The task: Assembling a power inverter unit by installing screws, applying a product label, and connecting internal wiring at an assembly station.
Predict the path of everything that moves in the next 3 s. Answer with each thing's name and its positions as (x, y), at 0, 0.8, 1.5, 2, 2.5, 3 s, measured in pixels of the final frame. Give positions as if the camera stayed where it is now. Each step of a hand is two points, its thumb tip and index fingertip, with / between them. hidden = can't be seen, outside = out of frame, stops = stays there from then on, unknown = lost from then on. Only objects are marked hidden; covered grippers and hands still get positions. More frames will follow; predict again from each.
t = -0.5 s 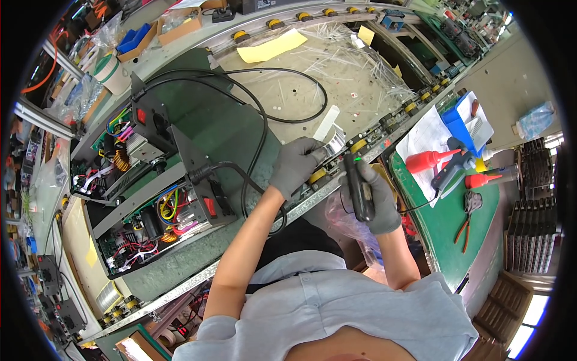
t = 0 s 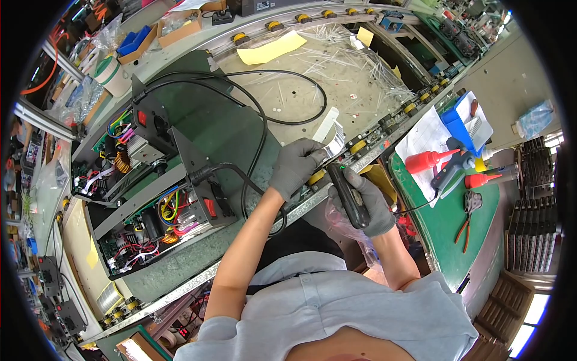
black handheld barcode scanner: (348, 196) (364, 184) (357, 197) (446, 217) (463, 197) (463, 197)
small barcode label sheet: (333, 145) (334, 151) (340, 150) (312, 151) (325, 165) (324, 161)
left hand: (323, 154)/(323, 151) (323, 156)/(322, 151) (326, 159)/(326, 156) (311, 153)/(312, 151) (328, 163)/(326, 160) (323, 156)/(327, 156)
right hand: (351, 169)/(333, 173) (374, 160)/(355, 164) (359, 171)/(342, 184) (458, 216)/(454, 213) (341, 161)/(338, 147) (336, 155)/(338, 148)

